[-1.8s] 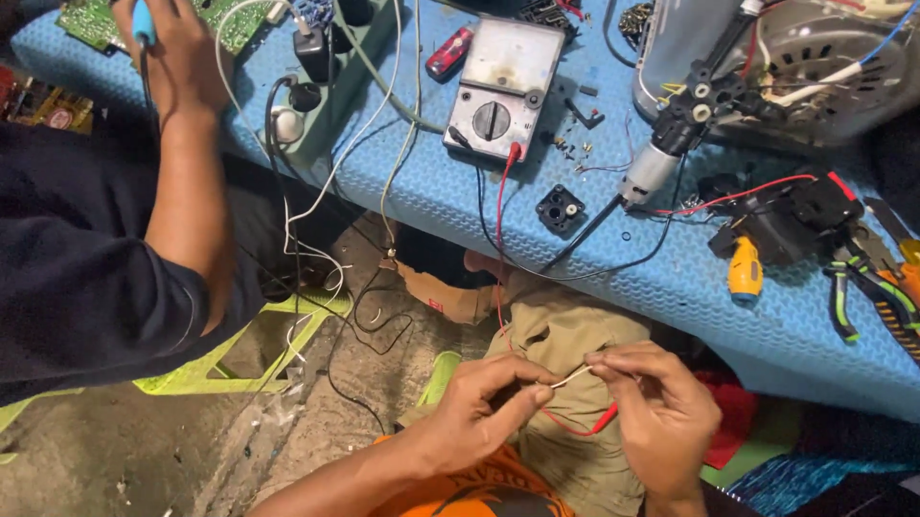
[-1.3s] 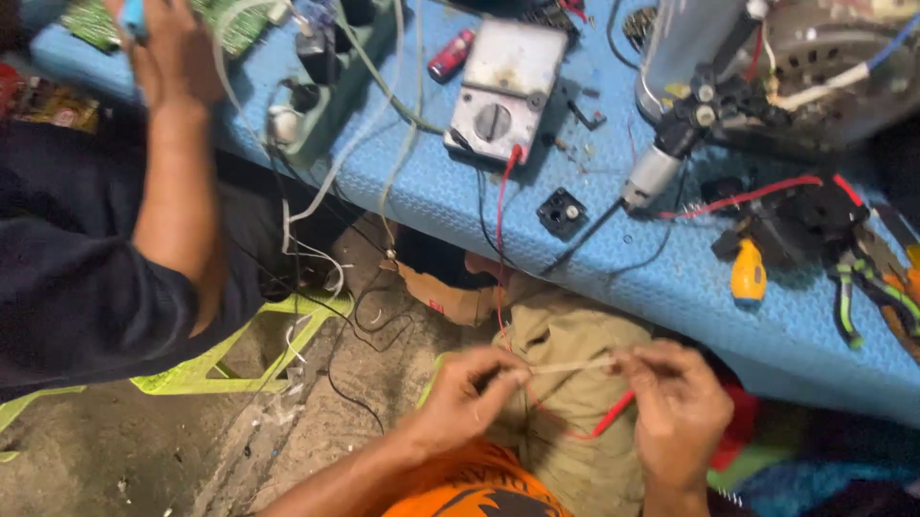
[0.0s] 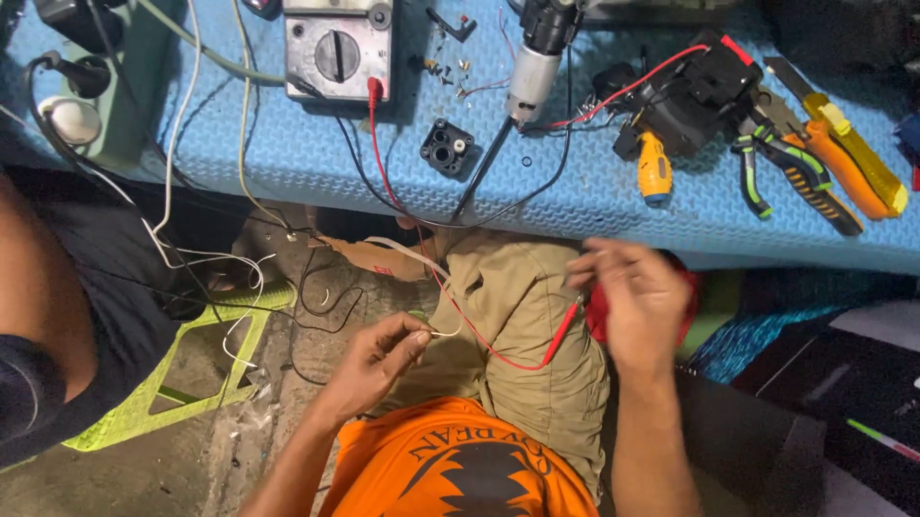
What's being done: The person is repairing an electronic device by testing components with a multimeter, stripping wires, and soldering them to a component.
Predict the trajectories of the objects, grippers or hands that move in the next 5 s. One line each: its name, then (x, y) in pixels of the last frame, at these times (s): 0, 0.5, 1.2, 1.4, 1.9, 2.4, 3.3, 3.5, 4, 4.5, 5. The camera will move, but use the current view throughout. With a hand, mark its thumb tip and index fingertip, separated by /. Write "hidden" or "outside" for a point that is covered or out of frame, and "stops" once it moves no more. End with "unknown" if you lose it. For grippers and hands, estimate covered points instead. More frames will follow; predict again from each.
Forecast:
thin white wire: (443, 281) (503, 290) (474, 282) (468, 262) (477, 262) (437, 230) (355, 180) (358, 181) (387, 215) (385, 215) (372, 216)
left hand: (420, 334)/(429, 346) (442, 340)/(444, 353) (482, 301)/(483, 294) (474, 276)/(471, 268) (477, 228)/(476, 219) (454, 177)/(448, 168) (328, 115)/(330, 109) (330, 118)/(329, 110) (353, 124)/(352, 122) (349, 123)/(348, 119) (350, 133)/(348, 127)
right hand: (598, 254)/(590, 249) (507, 308)/(503, 298) (484, 311)/(476, 314) (474, 300)/(476, 302) (476, 288)/(478, 285) (502, 226)/(507, 230) (533, 172)/(538, 181) (547, 169)/(551, 179) (575, 159)/(574, 163) (566, 159)/(568, 165) (566, 162)/(563, 170)

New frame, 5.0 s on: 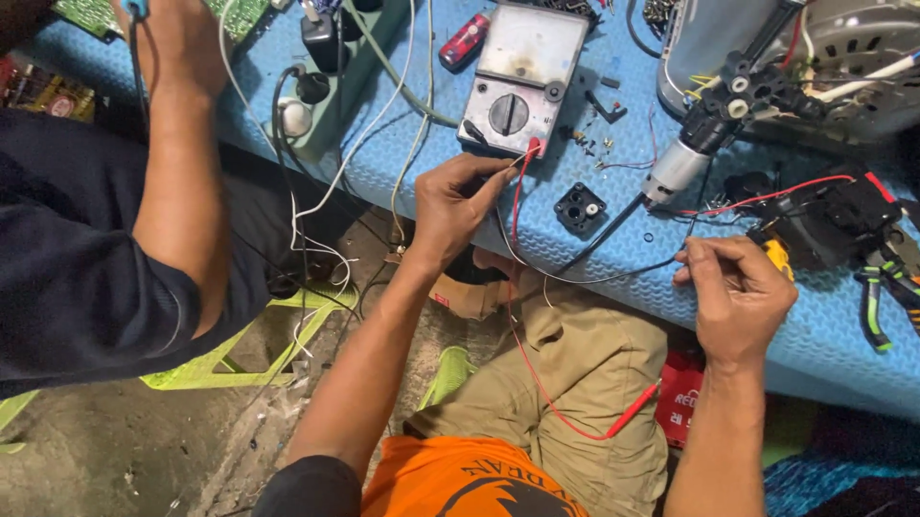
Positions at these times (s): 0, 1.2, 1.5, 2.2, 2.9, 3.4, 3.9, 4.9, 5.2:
thin white wire: (507, 244) (510, 240) (515, 240) (512, 241) (517, 237) (520, 241) (517, 240) (489, 204) (495, 217)
blue-handled soldering iron: (135, 6) (135, 6) (135, 6) (135, 6) hidden hidden hidden outside outside
left hand: (513, 171)/(512, 165) (510, 169)/(511, 165) (509, 166)/(513, 160) (507, 164)/(510, 160) (508, 162)/(511, 158) (511, 161)/(514, 157) (509, 161)/(513, 159) (485, 214)/(490, 214) (495, 221)/(498, 215)
right hand: (698, 242)/(691, 248) (693, 242)/(689, 246) (690, 238)/(689, 247) (693, 243)/(690, 232) (719, 235)/(713, 222) (684, 236)/(693, 229) (691, 237)/(687, 230) outside outside

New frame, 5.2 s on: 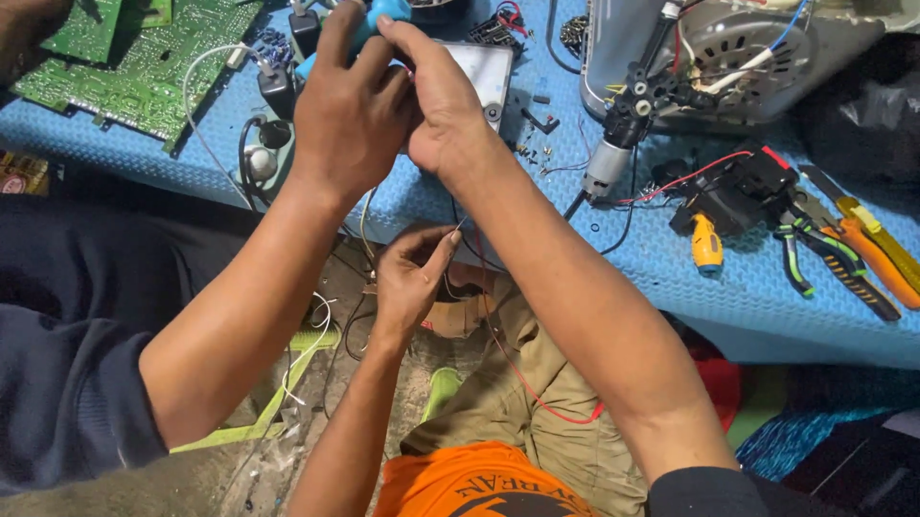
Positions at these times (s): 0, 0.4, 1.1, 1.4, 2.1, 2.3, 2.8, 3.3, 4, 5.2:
thin white wire: (454, 233) (463, 239) (479, 253) (487, 253) (492, 256) (494, 258) (497, 263) (497, 265) stops
blue-handled soldering iron: (382, 14) (408, 39) (552, 312) (552, 317) (548, 321) (550, 321) (552, 326) stops
left hand: (455, 236)/(456, 230) (459, 275)/(462, 267) (473, 260)/(475, 260) (480, 259)/(482, 257) (485, 264)/(486, 256) (487, 267)/(489, 260) (489, 270)/(490, 268) (487, 270)/(489, 272) (487, 272)/(489, 272) (487, 279)/(490, 271)
right hand: (379, 18)/(378, 48) outside (553, 332)/(562, 318) (556, 336)/(563, 318) (553, 338)/(557, 319) (555, 339)/(557, 322) (557, 343)/(559, 328) stops

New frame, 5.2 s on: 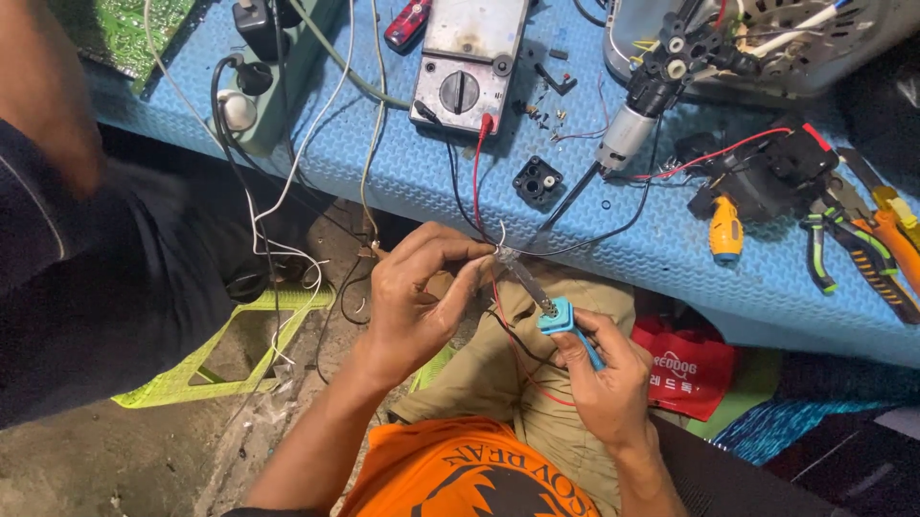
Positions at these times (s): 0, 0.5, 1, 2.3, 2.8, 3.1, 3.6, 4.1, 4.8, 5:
thin white wire: (496, 251) (537, 268) (559, 266) (522, 327) (471, 295) (429, 268) (536, 320) (539, 330) (555, 303) (550, 292)
blue-handled soldering iron: (556, 317) (619, 290) (606, 269) (621, 266) (784, 253) (708, 304) (664, 282) (661, 271) (669, 268) (650, 272)
left hand: (485, 261)/(489, 252) (523, 269)/(527, 267) (545, 268)/(553, 267) (521, 338)/(528, 359) (385, 380)/(383, 402) (386, 267)/(417, 310) (457, 333)/(479, 358) (475, 342)/(487, 365) (498, 322)/(526, 311) (540, 338)/(549, 293)
right hand: (559, 334)/(562, 317) (561, 291)/(567, 277) (567, 273)/(565, 265) (591, 273)/(592, 270) (715, 249)/(719, 241) (626, 302)/(642, 293) (588, 290)/(566, 258) (589, 284)/(570, 273) (590, 282)/(582, 269) (571, 280)/(565, 268)

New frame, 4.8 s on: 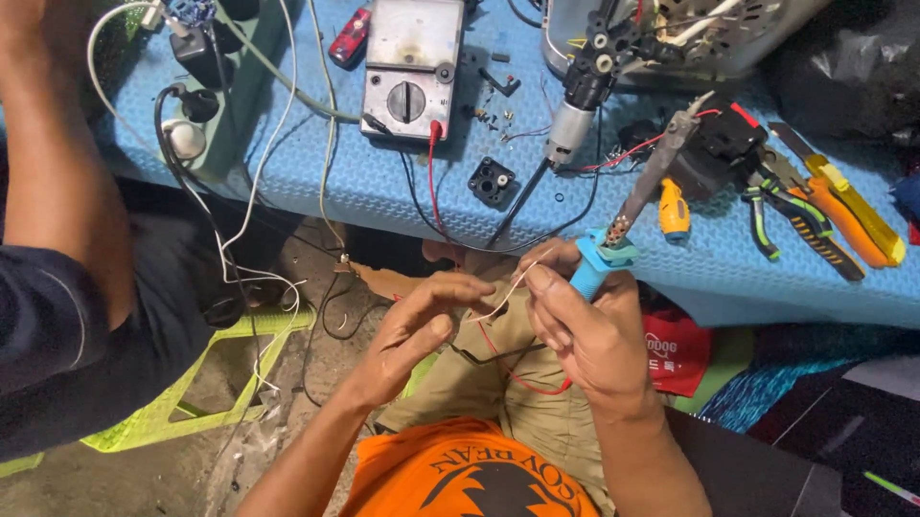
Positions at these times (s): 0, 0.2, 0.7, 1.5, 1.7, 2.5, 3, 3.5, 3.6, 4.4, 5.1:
thin white wire: (506, 297) (501, 287) (506, 257) (484, 228) (484, 226) (491, 234) (493, 235) (489, 236) (489, 235) (486, 238) (487, 242)
blue-handled soldering iron: (607, 251) (591, 258) (607, 249) (546, 312) (547, 311) (541, 307) (542, 310) stops
left hand: (453, 321)/(481, 308) (496, 332)/(500, 288) (488, 268)/(489, 259) (472, 243)/(476, 224) (470, 243)/(477, 221) (473, 243)/(476, 239) (473, 247)/(478, 244) (474, 251)/(477, 245) stops
right hand: (537, 273)/(528, 262) (519, 273)/(514, 262) (545, 260)/(546, 245) (535, 328)/(538, 321) (536, 328)/(539, 319) (531, 322)/(533, 321) (531, 323)/(533, 322) (532, 323)/(533, 316) (532, 325)/(534, 315) (533, 327)/(533, 312) (537, 327)/(538, 326)

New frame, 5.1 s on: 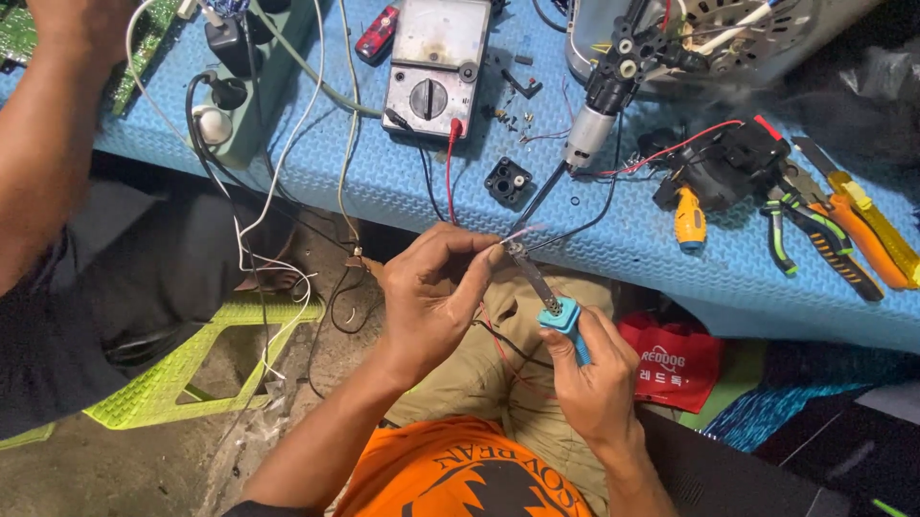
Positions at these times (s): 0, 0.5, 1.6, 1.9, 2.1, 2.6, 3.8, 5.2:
thin white wire: (506, 240) (552, 262) (555, 275) (553, 278) (524, 267) (505, 271) (508, 347) (186, 381)
blue-handled soldering iron: (559, 316) (633, 298) (610, 274) (618, 275) (623, 280) (619, 276) (597, 300) (684, 319)
left hand: (493, 252)/(494, 248) (534, 267)/(542, 262) (539, 284)/(548, 283) (520, 292)/(522, 294) (503, 275)/(505, 290) (480, 268)/(476, 287) (498, 364)/(490, 370) outside
right hand: (550, 328)/(550, 328) (569, 283)/(577, 271) (597, 274)/(586, 269) (591, 278)/(586, 270) (578, 285)/(575, 276) (578, 280)/(577, 268) (559, 293)/(555, 283) (637, 318)/(628, 305)

